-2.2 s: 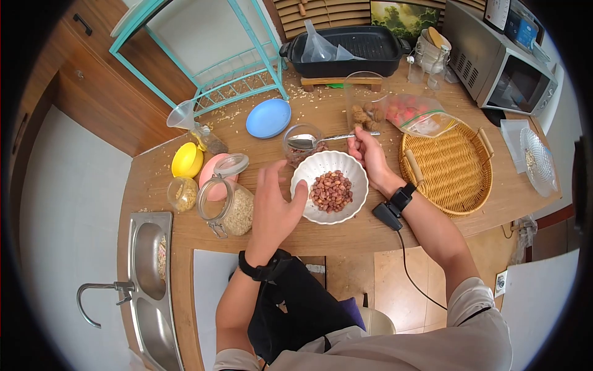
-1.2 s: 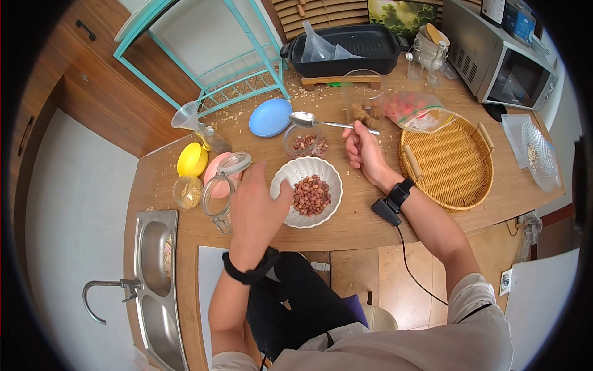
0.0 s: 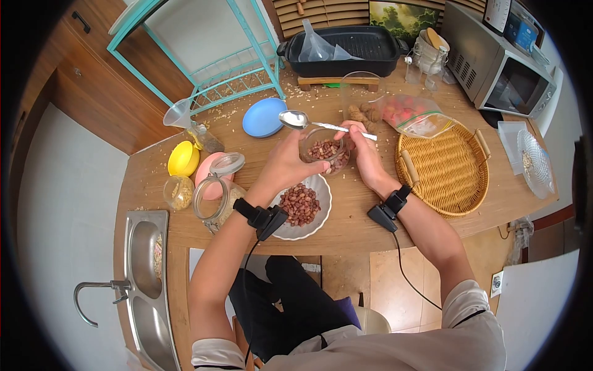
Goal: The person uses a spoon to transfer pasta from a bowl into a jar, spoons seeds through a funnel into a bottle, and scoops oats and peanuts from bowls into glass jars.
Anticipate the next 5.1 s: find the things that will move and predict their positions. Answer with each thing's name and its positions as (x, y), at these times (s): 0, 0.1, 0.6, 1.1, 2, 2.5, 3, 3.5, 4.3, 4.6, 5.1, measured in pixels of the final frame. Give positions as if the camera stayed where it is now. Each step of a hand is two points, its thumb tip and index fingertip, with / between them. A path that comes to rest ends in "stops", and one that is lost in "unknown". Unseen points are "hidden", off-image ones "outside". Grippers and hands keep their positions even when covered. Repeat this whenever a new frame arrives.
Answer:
white fluted bowl: (296, 203) (296, 203) (292, 201) (285, 190) (287, 150) (293, 143) (292, 141) (297, 126) (306, 123) (298, 122) (303, 125)
metal spoon: (328, 126) (327, 127) (330, 128) (336, 125) (332, 134) (328, 134) (317, 148) (322, 141) (327, 127) (306, 100) (315, 105)
clear jar of peanuts: (323, 151) (324, 152) (327, 157) (334, 158) (333, 181) (321, 191) stops
left hand: (327, 168)/(305, 131) (330, 175)/(306, 132) (311, 237)/(274, 184) (309, 221)/(274, 177) (304, 180)/(276, 137) (273, 163)/(254, 152) (280, 151)/(279, 146) (276, 136)/(277, 128) (272, 126)/(291, 120) (265, 123)/(285, 112) (269, 126)/(285, 114)
right hand: (355, 126)/(339, 139) (354, 126)/(337, 140) (356, 124)/(338, 139) (363, 122)/(345, 136) (358, 127)/(342, 143) (356, 127)/(339, 143) (344, 138)/(329, 157) (353, 132)/(336, 149) (359, 117)/(341, 132) (310, 94)/(325, 107) (316, 101)/(327, 102)

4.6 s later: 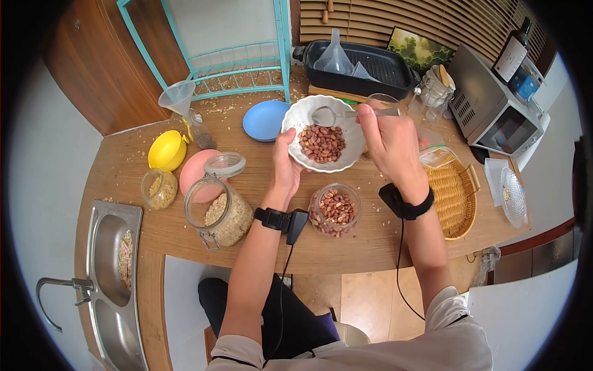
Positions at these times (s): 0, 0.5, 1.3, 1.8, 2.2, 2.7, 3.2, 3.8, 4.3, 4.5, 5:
white fluted bowl: (322, 134) (329, 138) (329, 145) stops
metal spoon: (354, 114) (367, 122) (367, 121) (365, 125) (364, 127) (365, 126) (364, 130) (367, 131) (372, 120) (374, 118) (364, 130)
right hand: (364, 110)/(368, 126) (371, 119)/(377, 122) (375, 103)/(378, 114) (375, 100)/(373, 116) (374, 100)/(374, 115) (376, 97)/(372, 112) (372, 99)/(369, 116) (375, 99)/(371, 117) (384, 94)/(382, 108) (381, 95)/(385, 107) (367, 109)/(367, 121)

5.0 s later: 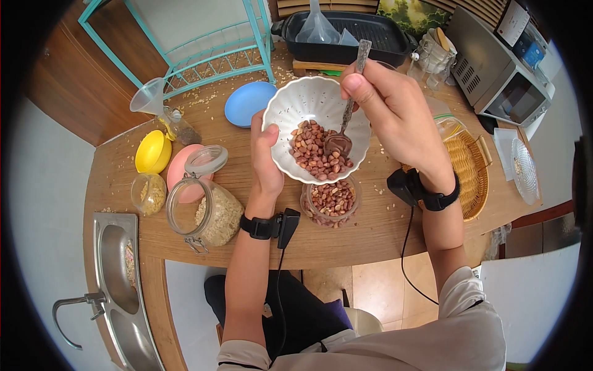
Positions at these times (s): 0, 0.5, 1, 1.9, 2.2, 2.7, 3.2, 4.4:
metal spoon: (350, 104) (350, 109) (351, 114) (330, 121) (338, 121) (347, 125) (345, 110) (350, 128)
right hand: (350, 77)/(353, 93) (347, 83)/(353, 98) (350, 86)/(356, 102) (330, 109)/(334, 110) (334, 106)/(339, 114) (345, 103)/(348, 116) (343, 91)/(355, 98) (348, 109)/(352, 119)

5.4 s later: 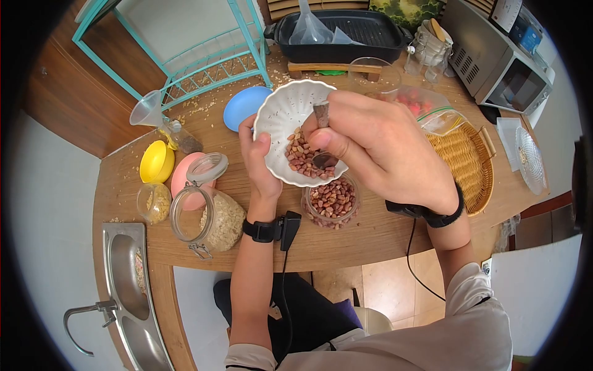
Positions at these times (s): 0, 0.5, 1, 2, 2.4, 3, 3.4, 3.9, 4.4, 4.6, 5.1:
metal spoon: (323, 137) (326, 151) (321, 137) (321, 150) (331, 154) (306, 146) (317, 152) (336, 151) (316, 137) (316, 136) (325, 145)
right hand: (321, 143)/(322, 128) (324, 157)/(329, 149) (322, 142)/(326, 136) (320, 157)/(323, 143) (329, 157)/(333, 153) (310, 155)/(308, 139) (317, 161)/(322, 149) (331, 161)/(340, 157) (318, 141)/(321, 129) (317, 142)/(324, 132) (325, 152)/(332, 142)

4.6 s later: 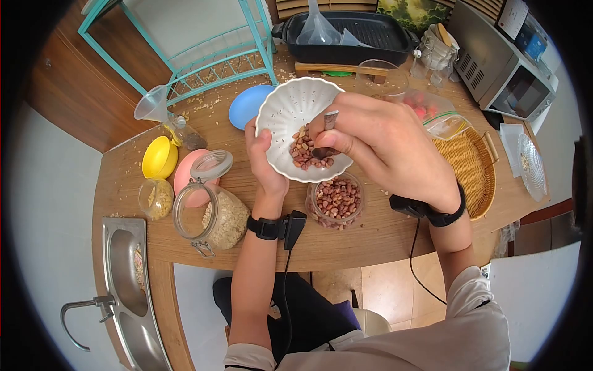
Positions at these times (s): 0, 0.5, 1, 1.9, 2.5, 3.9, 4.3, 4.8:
metal spoon: (327, 136) (337, 145) (346, 155) (319, 150) (334, 158) (330, 139) (333, 151) (344, 157)
right hand: (329, 142)/(335, 132) (337, 152)/(344, 143) (345, 156)/(359, 158) (328, 156)/(329, 148) (338, 163)/(337, 156) (337, 139)/(341, 136) (336, 155)/(336, 149) (343, 164)/(355, 163)

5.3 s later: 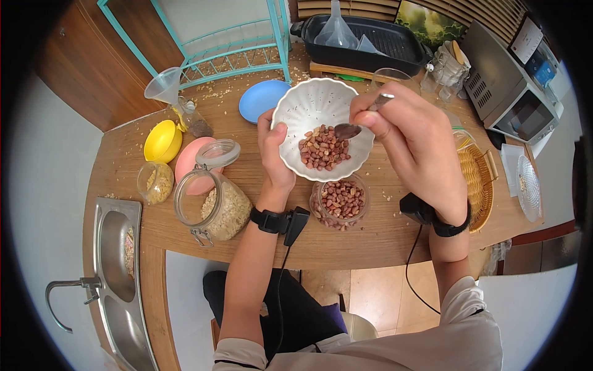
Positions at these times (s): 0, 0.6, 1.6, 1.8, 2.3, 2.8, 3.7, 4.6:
metal spoon: (363, 117) (354, 138) (362, 157) (364, 158) (364, 148) (344, 143) (352, 147) (361, 153)
right hand: (362, 120)/(372, 119) (356, 141)/(369, 137) (363, 160)/(372, 164) (364, 162)/(373, 166) (365, 153)/(374, 157) (353, 147)/(353, 142) (355, 151)/(364, 148) (362, 158)/(370, 164)

